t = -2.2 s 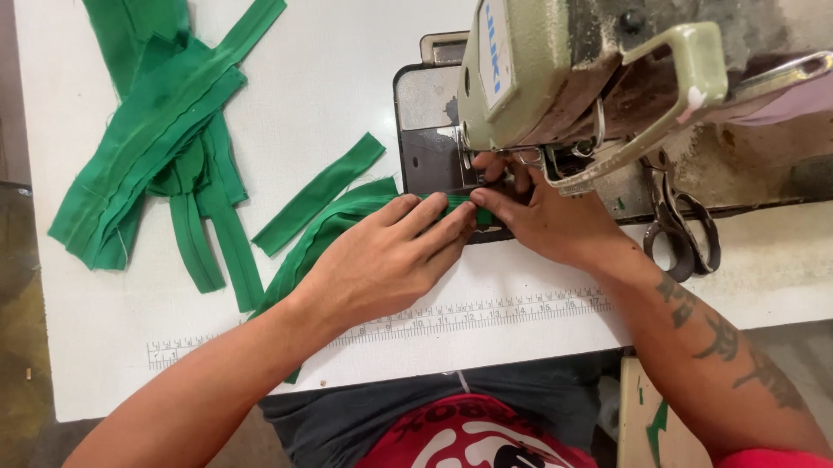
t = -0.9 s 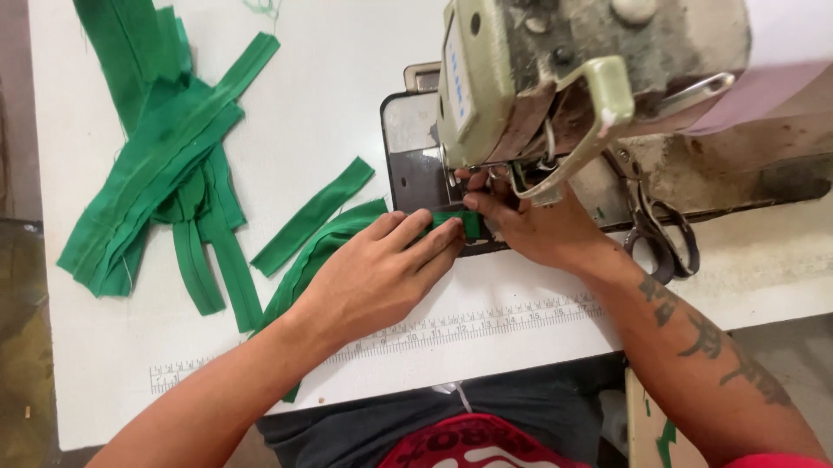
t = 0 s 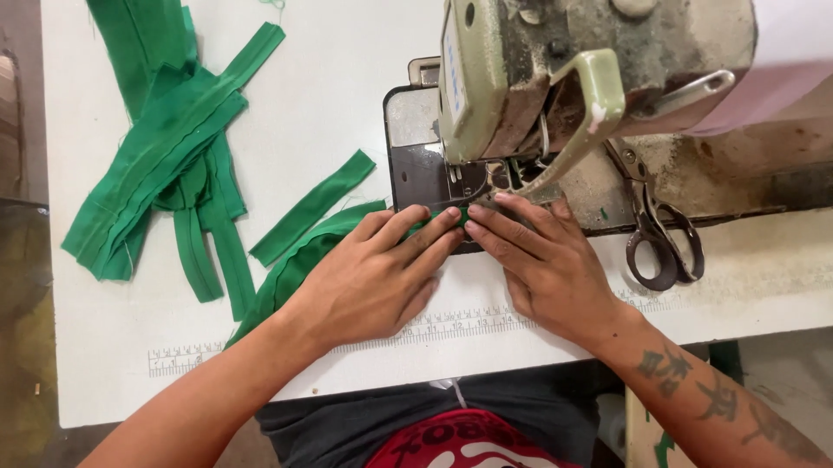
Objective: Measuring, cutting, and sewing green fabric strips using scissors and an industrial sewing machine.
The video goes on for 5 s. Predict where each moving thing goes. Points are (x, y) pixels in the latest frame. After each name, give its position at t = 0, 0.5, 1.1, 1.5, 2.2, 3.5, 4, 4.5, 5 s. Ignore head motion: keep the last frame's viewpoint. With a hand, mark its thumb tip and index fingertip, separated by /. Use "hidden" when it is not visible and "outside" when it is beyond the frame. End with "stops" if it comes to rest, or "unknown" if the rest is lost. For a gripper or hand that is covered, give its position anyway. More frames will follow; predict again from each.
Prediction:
large metal scissors with black handles: (649, 217) (649, 217) (649, 217) (649, 217) (649, 217) (649, 217) (649, 217) (649, 217) (659, 244)
green fabric band with narrow tail: (302, 257) (299, 232) (300, 227) (298, 234) (293, 238) (432, 155) (285, 229) (237, 207) (252, 325)
short narrow green fabric strip: (312, 207) (312, 207) (312, 207) (312, 207) (312, 207) (312, 207) (312, 207) (239, 146) (239, 166)
left hand: (442, 281)/(458, 230) (459, 267)/(451, 193) (456, 266)/(448, 188) (462, 265)/(445, 191) (459, 259)/(445, 189) (393, 141)/(417, 147) (442, 139)/(436, 133) (362, 120)/(367, 74) (393, 322)/(394, 333)
right hand: (506, 250)/(468, 224) (518, 224)/(470, 190) (500, 224)/(466, 184) (506, 140)/(531, 111) (516, 176)/(543, 149) unknown

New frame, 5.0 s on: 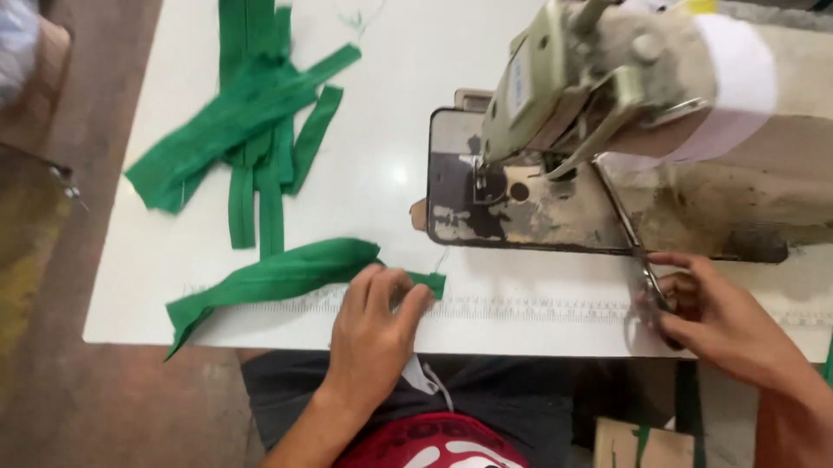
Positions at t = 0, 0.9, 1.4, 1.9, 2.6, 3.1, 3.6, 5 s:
large metal scissors with black handles: (646, 269) (613, 367) (630, 389) (665, 255) (647, 261) stops
green fabric band with narrow tail: (299, 270) (305, 263) (310, 262) (361, 299) (577, 407) hidden hidden hidden
long green fabric band with narrow tail: (228, 127) (228, 127) (228, 127) (228, 127) (219, 127) (213, 127) (217, 134) (309, 292)
left hand: (420, 291)/(420, 300) (420, 307)/(416, 304) (419, 308)/(419, 303) (483, 359)/(483, 354) (503, 366)/(516, 376) (284, 106)/(284, 84) (307, 91)/(295, 72) (402, 344)/(402, 296)
right hand: (660, 322)/(650, 267) (698, 383)/(640, 379) (677, 434)/(632, 381) (670, 311)/(673, 265) (635, 438)/(581, 378) unknown

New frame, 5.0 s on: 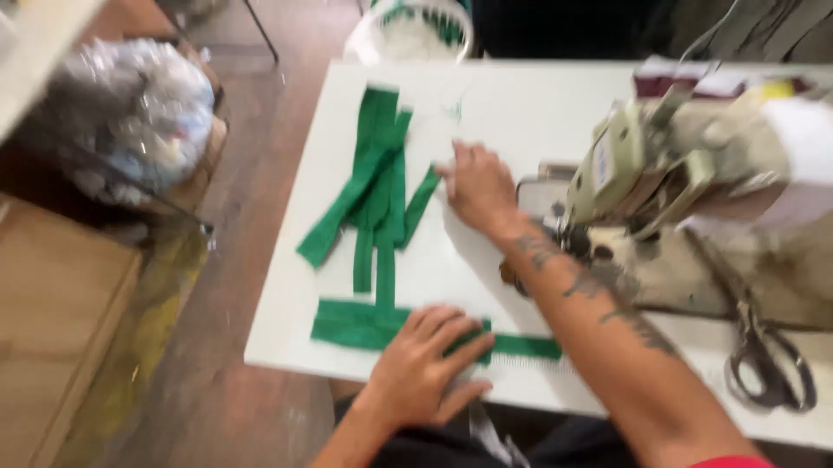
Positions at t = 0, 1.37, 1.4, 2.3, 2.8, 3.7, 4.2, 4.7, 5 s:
large metal scissors with black handles: (747, 325) (747, 325) (747, 325) outside outside outside outside outside (702, 451)
long green fabric band with narrow tail: (410, 331) (437, 329) (435, 330) (481, 354) stops
short narrow green fabric strip: (419, 204) (509, 339) (509, 342) (572, 353) (575, 350) (579, 351) stops
left hand: (491, 383)/(491, 340) (505, 365)/(525, 345) (506, 360)/(531, 344) (567, 359)/(561, 356) stops
right hand: (440, 170)/(455, 144) (577, 359)/(545, 349) (577, 360)/(544, 349) outside outside outside outside/(649, 466) outside outside/(713, 458)

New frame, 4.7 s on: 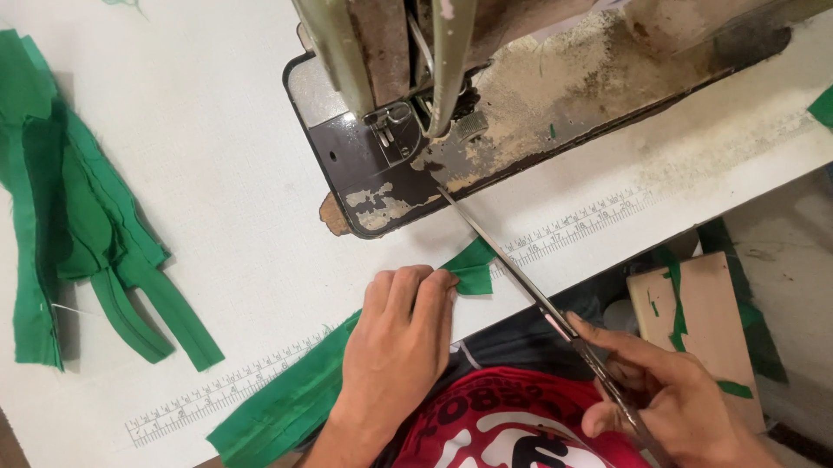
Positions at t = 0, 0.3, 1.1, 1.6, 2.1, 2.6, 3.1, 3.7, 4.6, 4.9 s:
large metal scissors with black handles: (570, 335) (617, 283) (633, 132) stops
long green fabric band with narrow tail: (328, 368) (332, 374) (359, 415) (192, 259) (218, 252) (219, 248) (219, 250) (221, 250) (213, 230) (216, 230)
short narrow green fabric strip: (461, 269) (465, 267) (415, 382) (319, 195) (338, 208) (377, 185) (390, 174) (391, 168) (388, 144) (393, 143)
left hand: (451, 289)/(446, 284) (454, 290)/(451, 283) (350, 435)/(333, 398) (297, 238)/(300, 195) (346, 254)/(332, 184) (354, 201)/(378, 182) (371, 194)/(384, 190) (371, 192)/(382, 182) (371, 169)/(377, 156) (370, 166)/(378, 154)
right hand: (580, 427)/(578, 319) (624, 356)/(626, 273) (503, 347)/(507, 339) (455, 163)/(450, 151) (436, 199)/(405, 178) (446, 167)/(410, 175) (452, 164)/(420, 172) (452, 169)/(420, 165) (450, 154)/(420, 129) (449, 160)/(423, 132)

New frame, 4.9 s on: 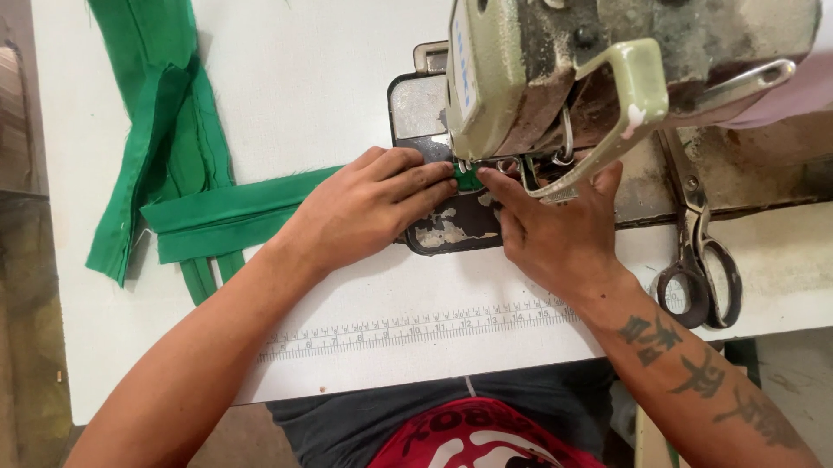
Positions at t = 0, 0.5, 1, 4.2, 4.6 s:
large metal scissors with black handles: (691, 234) (691, 234) (691, 234) hidden (723, 308)
long green fabric band with narrow tail: (284, 209) (282, 209) (282, 213) (256, 309) (261, 299)
short narrow green fabric strip: (462, 178) (462, 178) (463, 177) (359, 292) (367, 282)
left hand: (438, 195)/(448, 186) (438, 198)/(448, 186) (438, 199)/(446, 187) (432, 317)/(423, 304) (450, 339)/(430, 317)
right hand: (506, 207)/(491, 175) (503, 207)/(489, 174) (510, 197)/(519, 155) unknown

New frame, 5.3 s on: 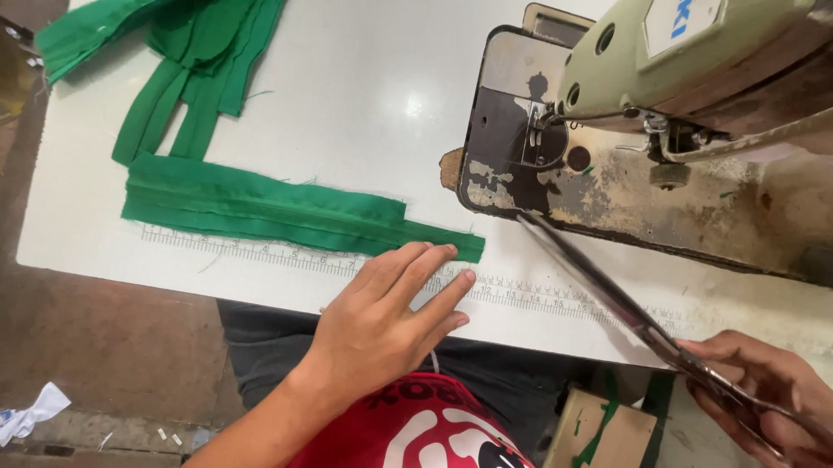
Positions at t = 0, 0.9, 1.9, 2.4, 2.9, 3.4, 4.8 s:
large metal scissors with black handles: (674, 354) (716, 354) (765, 286) stops
long green fabric band with narrow tail: (293, 214) (305, 221) (355, 264) (356, 267) (370, 296) (372, 300) (434, 322)
short narrow green fabric strip: (410, 234) (426, 241) (575, 277) (589, 274) (519, 323) (534, 281) (518, 280)
left hand: (474, 312)/(466, 277) (436, 286)/(452, 255) (436, 270)/(468, 244) (493, 301)/(537, 285) (497, 324)/(522, 288) (483, 293)/(527, 273) (521, 278)/(540, 249)
right hand: (739, 391)/(669, 349) (744, 359)/(758, 394) (573, 285)/(590, 302) (587, 273)/(608, 287) (550, 368)/(583, 264) (523, 386)/(620, 258) (491, 344)/(547, 263)

